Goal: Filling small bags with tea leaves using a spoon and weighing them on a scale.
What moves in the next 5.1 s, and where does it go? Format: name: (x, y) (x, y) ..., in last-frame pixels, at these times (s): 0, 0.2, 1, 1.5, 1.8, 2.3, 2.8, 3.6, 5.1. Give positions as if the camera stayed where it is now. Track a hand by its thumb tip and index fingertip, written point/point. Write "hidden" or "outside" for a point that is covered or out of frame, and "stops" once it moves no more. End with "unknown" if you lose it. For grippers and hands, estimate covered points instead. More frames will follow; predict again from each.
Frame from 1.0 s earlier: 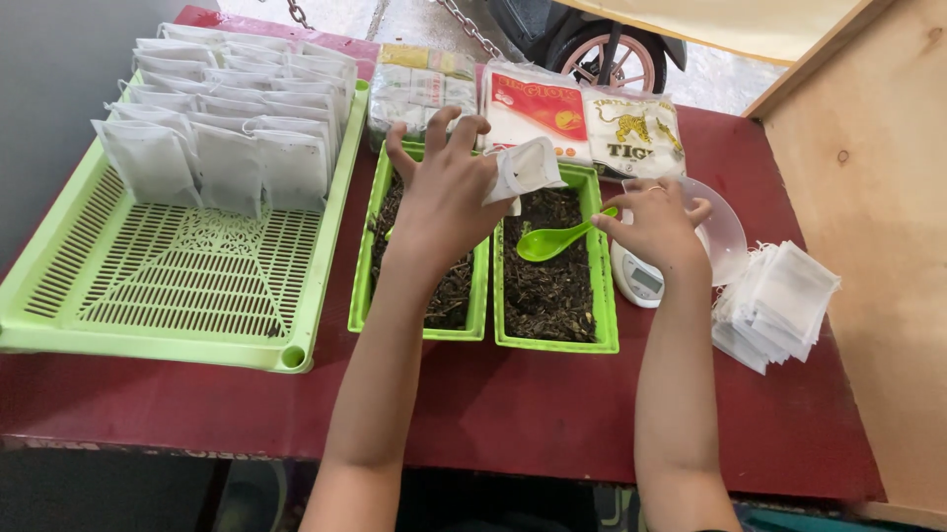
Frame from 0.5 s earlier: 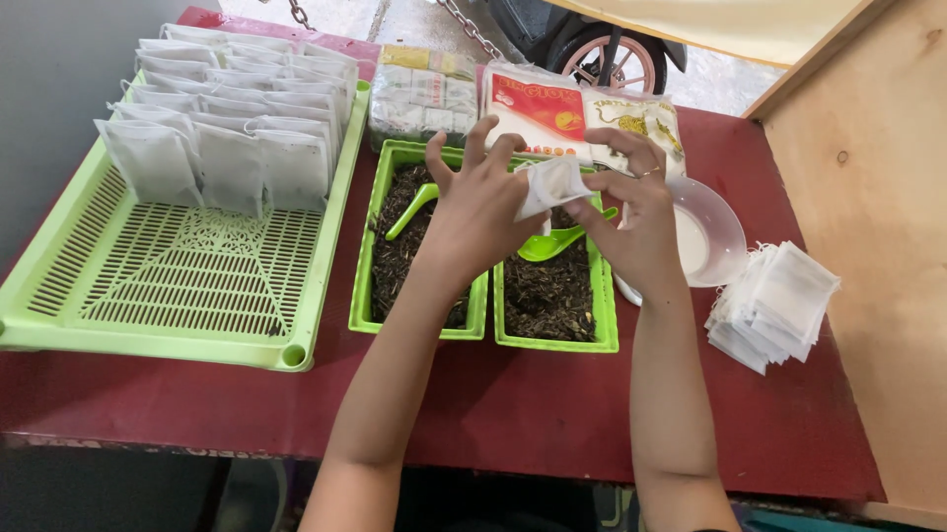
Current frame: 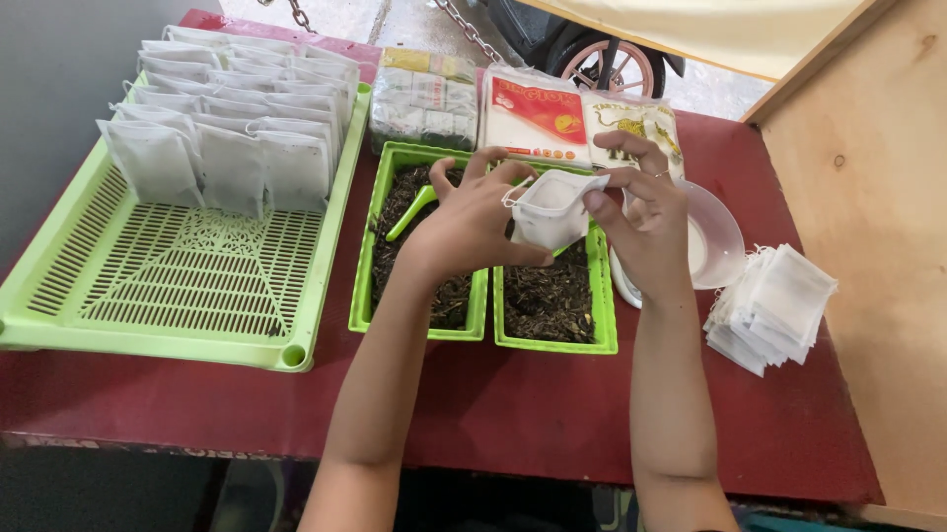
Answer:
small white drawstring tea bag: (553, 210) (561, 198) (590, 150) (586, 155) (578, 149) (591, 137) (589, 147) (576, 170) (583, 205)
left hand: (552, 263)/(541, 208) (541, 245)/(528, 220) (535, 207)/(532, 203) (556, 214)/(541, 196) (555, 201)/(540, 182) (559, 211)/(557, 185) (542, 209)/(549, 197) (556, 204)/(555, 190) (561, 229)/(555, 217)
right hand: (585, 194)/(583, 188) (599, 183)/(601, 180) (565, 199)/(569, 171) (560, 187)/(582, 203) (565, 207)/(564, 186) (569, 205)/(569, 176) (573, 198)/(578, 178) (564, 196)/(570, 178) (557, 217)/(571, 198)

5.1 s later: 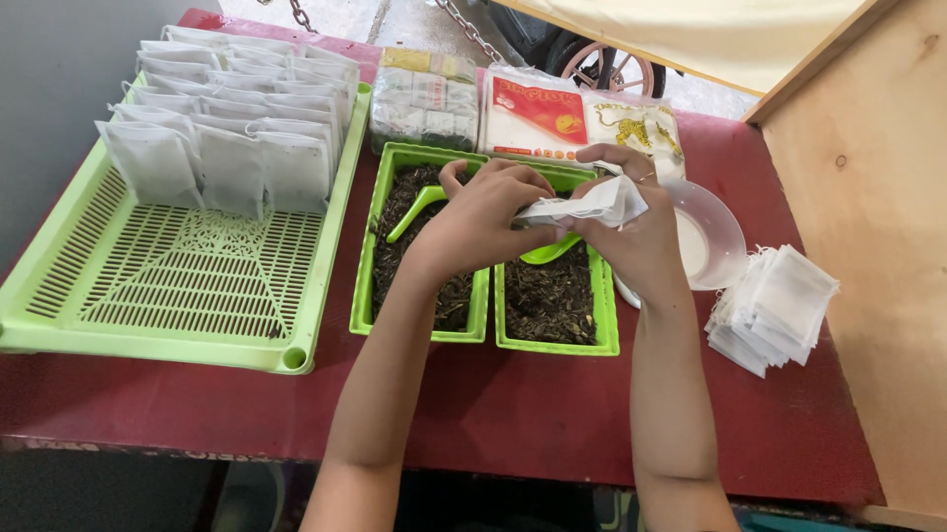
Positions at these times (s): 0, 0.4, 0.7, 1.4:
small white drawstring tea bag: (584, 207) (581, 212) (579, 216) (562, 218)
left hand: (562, 231)/(556, 218) (561, 217)/(561, 213) (553, 228)/(557, 220) (550, 198)/(557, 194)
right hand: (559, 218)/(573, 200) (573, 204)/(577, 200) (589, 196)/(589, 190) (615, 183)/(569, 184)

